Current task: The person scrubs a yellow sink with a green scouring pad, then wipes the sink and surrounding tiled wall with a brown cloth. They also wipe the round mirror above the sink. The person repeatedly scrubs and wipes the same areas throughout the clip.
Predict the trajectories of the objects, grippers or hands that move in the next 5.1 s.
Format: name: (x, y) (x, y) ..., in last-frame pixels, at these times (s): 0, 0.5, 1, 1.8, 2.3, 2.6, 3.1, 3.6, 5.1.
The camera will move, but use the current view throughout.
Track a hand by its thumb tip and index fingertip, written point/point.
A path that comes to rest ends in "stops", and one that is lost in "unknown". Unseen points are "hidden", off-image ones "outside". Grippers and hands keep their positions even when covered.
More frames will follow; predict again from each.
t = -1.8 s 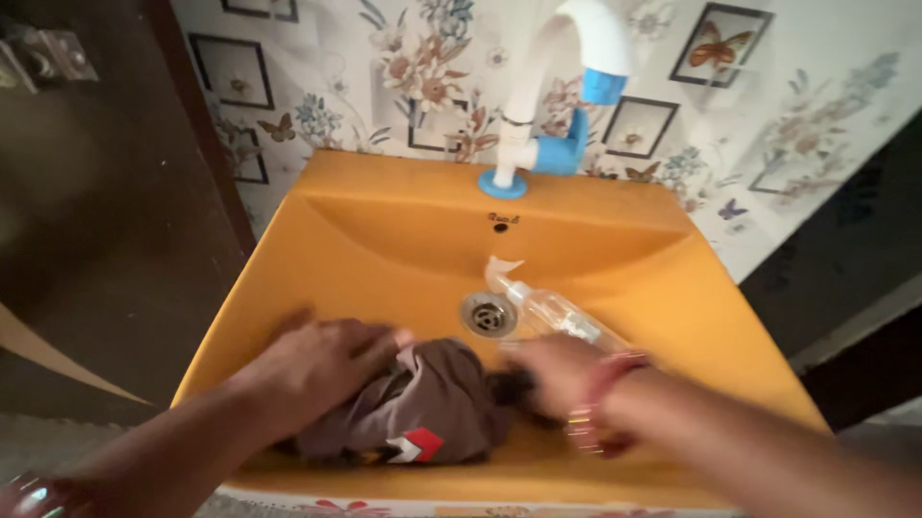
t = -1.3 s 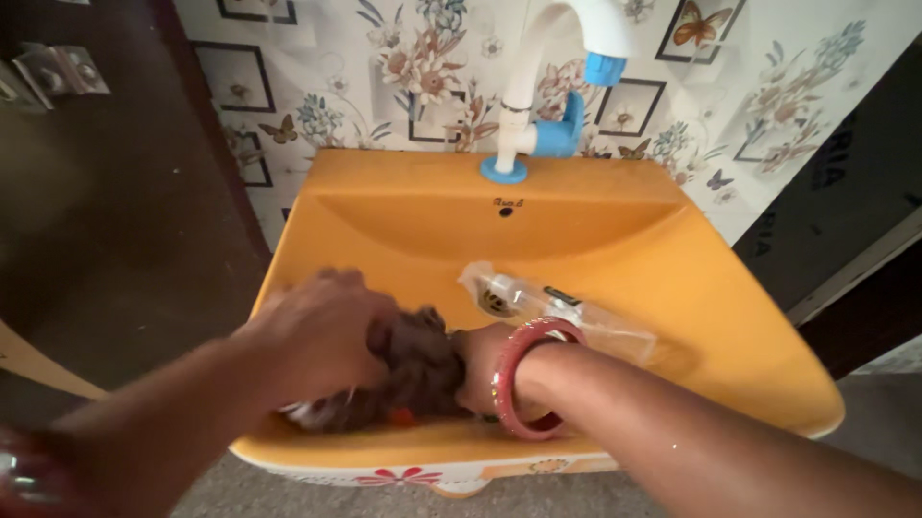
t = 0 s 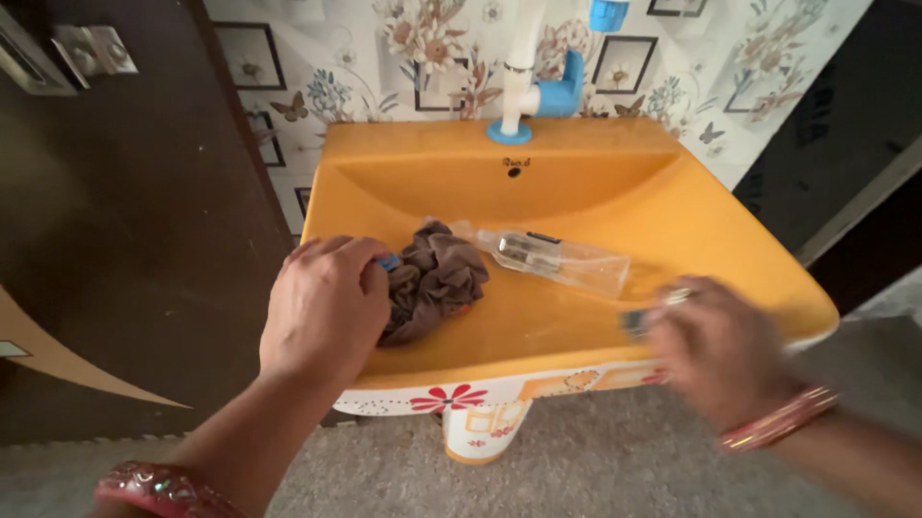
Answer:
dark green scouring pad: (637, 322) (567, 327) (308, 329) hidden hidden hidden hidden (558, 177) outside
left hand: (370, 263)/(382, 256) (350, 256)/(353, 236) (285, 227)/(312, 214) (286, 192)/(304, 204) (230, 153)/(279, 177) (310, 145)/(328, 184) (323, 149)/(335, 184) (361, 133)/(354, 146) outside/(549, 8)
right hand: (653, 315)/(654, 316) (589, 319)/(595, 328) (318, 351)/(345, 347) (304, 374)/(350, 342) (293, 207)/(307, 216) (326, 177)/(339, 176) (405, 149)/(420, 157) (539, 181)/(551, 146) outside

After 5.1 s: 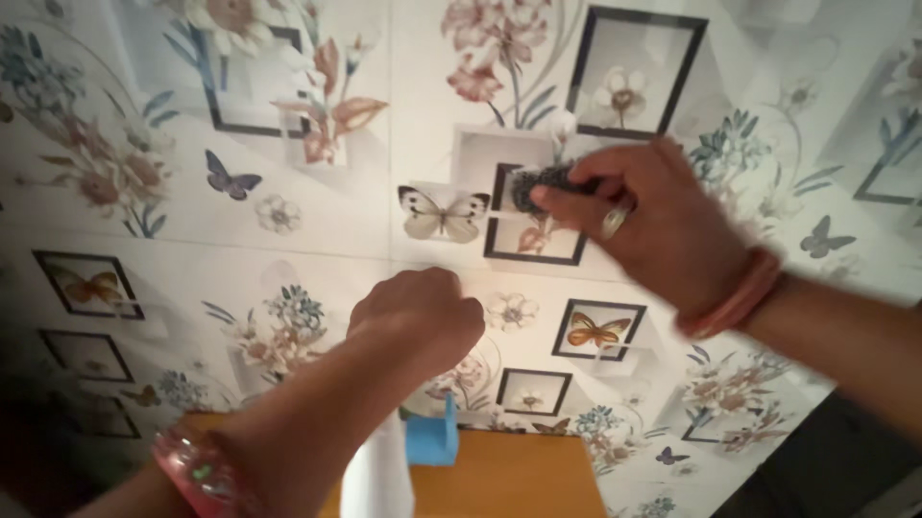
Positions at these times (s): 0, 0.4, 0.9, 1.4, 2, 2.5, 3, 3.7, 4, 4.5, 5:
dark green scouring pad: (545, 187) (591, 390) (651, 417) (501, 332) (303, 319) (270, 339) (120, 299) (325, 409) (323, 412) (319, 416) outside
left hand: (454, 313)/(443, 322) (466, 310)/(440, 307) (471, 299)/(436, 309) (374, 241)/(371, 246) (151, 257)/(166, 255) (80, 303)/(117, 305) (73, 307)/(114, 327) (121, 401)/(155, 397) (163, 427)/(184, 394) (182, 432)/(207, 433) (217, 500)/(209, 470)
right hand: (554, 220)/(562, 236) (606, 400)/(589, 388) (678, 432)/(638, 421) (544, 391)/(500, 387) (420, 341)/(367, 343) (305, 358)/(295, 355) (162, 342)/(142, 330) (348, 449)/(322, 417) (175, 454)/(171, 426) (319, 448)/(322, 419) outside

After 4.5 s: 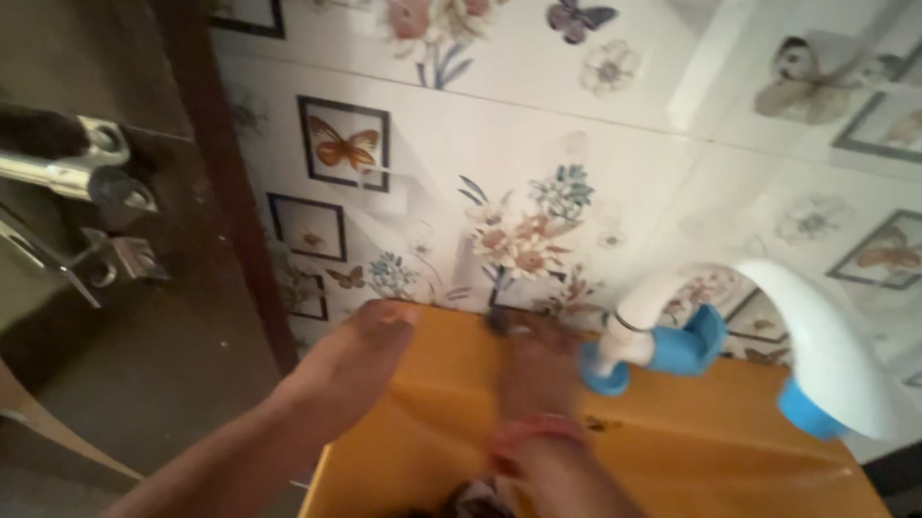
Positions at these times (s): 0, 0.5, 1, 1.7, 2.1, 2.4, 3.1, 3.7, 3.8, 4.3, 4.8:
brown cloth: (475, 504) (475, 504) outside hidden hidden hidden hidden hidden hidden hidden hidden
dark green scouring pad: (500, 321) (573, 446) outside hidden hidden hidden hidden hidden hidden hidden hidden
left hand: (410, 316)/(411, 323) (445, 385)/(411, 359) outside (429, 57)/(380, 266) unknown
right hand: (505, 351)/(500, 324) (621, 452)/(571, 433) outside/(639, 509) outside/(889, 206) unknown

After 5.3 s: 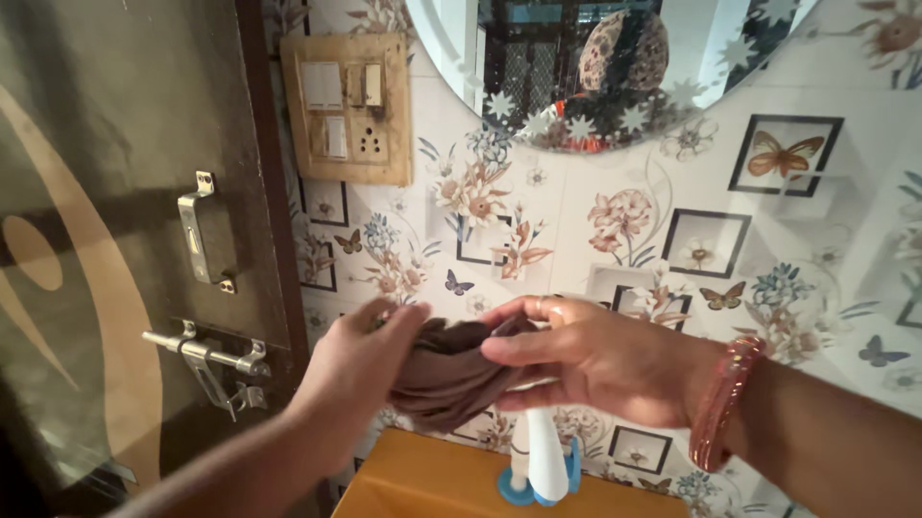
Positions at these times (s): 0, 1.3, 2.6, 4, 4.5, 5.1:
brown cloth: (444, 371) (529, 332) (437, 320) (436, 388) (610, 342) (777, 438)
left hand: (435, 309)/(435, 328) (521, 226)/(515, 251) (380, 292)/(384, 299) (365, 331)/(361, 327) (479, 344)/(465, 355) (627, 377)/(606, 353)
right hand: (488, 336)/(474, 340) (592, 287)/(609, 236) (446, 347)/(431, 325) (441, 390)/(430, 375) (617, 375)/(602, 375) (774, 448)/(795, 424)

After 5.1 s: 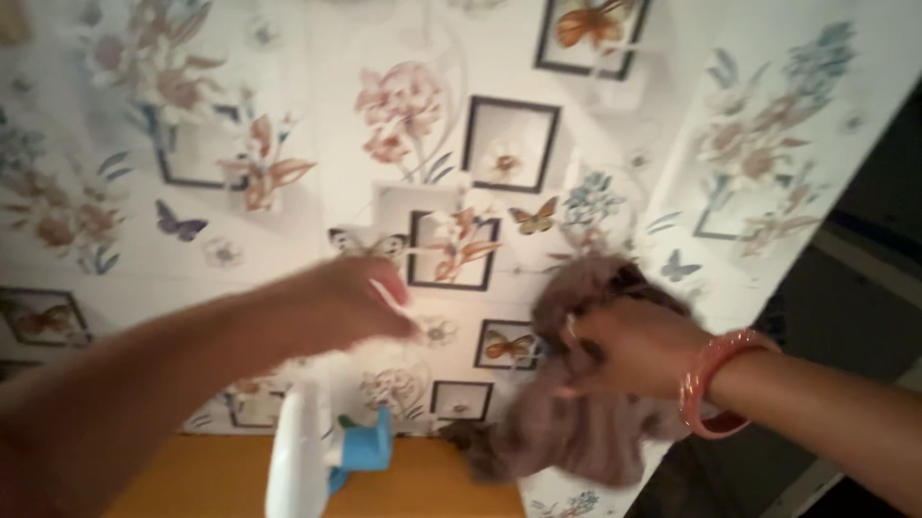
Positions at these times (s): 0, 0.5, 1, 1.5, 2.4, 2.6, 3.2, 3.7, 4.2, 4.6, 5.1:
brown cloth: (583, 374) (525, 358) (496, 277) (541, 397) (565, 318) (566, 282) (466, 289) (232, 241) (333, 307) (90, 270) (208, 429)
left hand: (422, 337)/(408, 307) (532, 251)/(517, 277) (374, 272)/(374, 331) (370, 286)/(369, 331) (352, 284)/(359, 319) (332, 267)/(335, 293) (221, 239)/(185, 248) (37, 229)/(39, 243) (5, 251)/(11, 253) outside (60, 379)/(94, 381)
right hand: (580, 387)/(600, 357) (561, 289)/(575, 232) (476, 307)/(448, 223) (538, 441)/(476, 409) (554, 346)/(510, 316) (556, 333)/(512, 267) (465, 332)/(404, 264) (213, 289)/(159, 201) (341, 307)/(268, 309) (58, 320)/outside (187, 482)/(193, 429)

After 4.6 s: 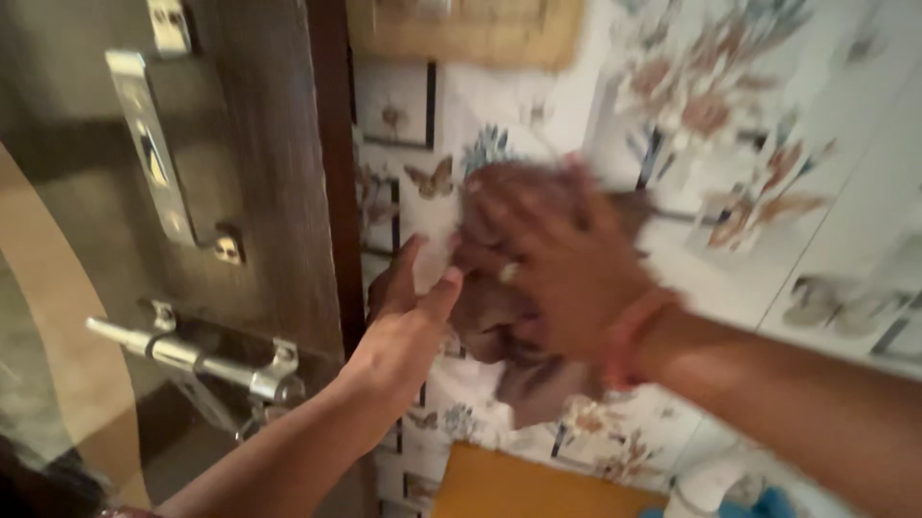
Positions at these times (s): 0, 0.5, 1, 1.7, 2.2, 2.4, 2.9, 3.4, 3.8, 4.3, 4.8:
brown cloth: (519, 295) (544, 460) (480, 477) outside outside (717, 506) outside (709, 406) (883, 492) outside outside
left hand: (456, 267)/(416, 242) (444, 387)/(436, 387) (423, 452)/(428, 441) (444, 418)/(442, 403) (662, 362)/(627, 343) (679, 375)/(645, 361) (661, 387)/(628, 380) (656, 355)/(653, 368) (795, 414)/(747, 408) (727, 439)/(749, 450) (761, 468)/(771, 463)
right hand: (488, 340)/(444, 249) (537, 515)/(522, 455) (416, 506)/(439, 456) outside outside/(728, 458) outside outside/(797, 482) (737, 379)/(678, 376) outside/(856, 428) outside/(724, 506) outside

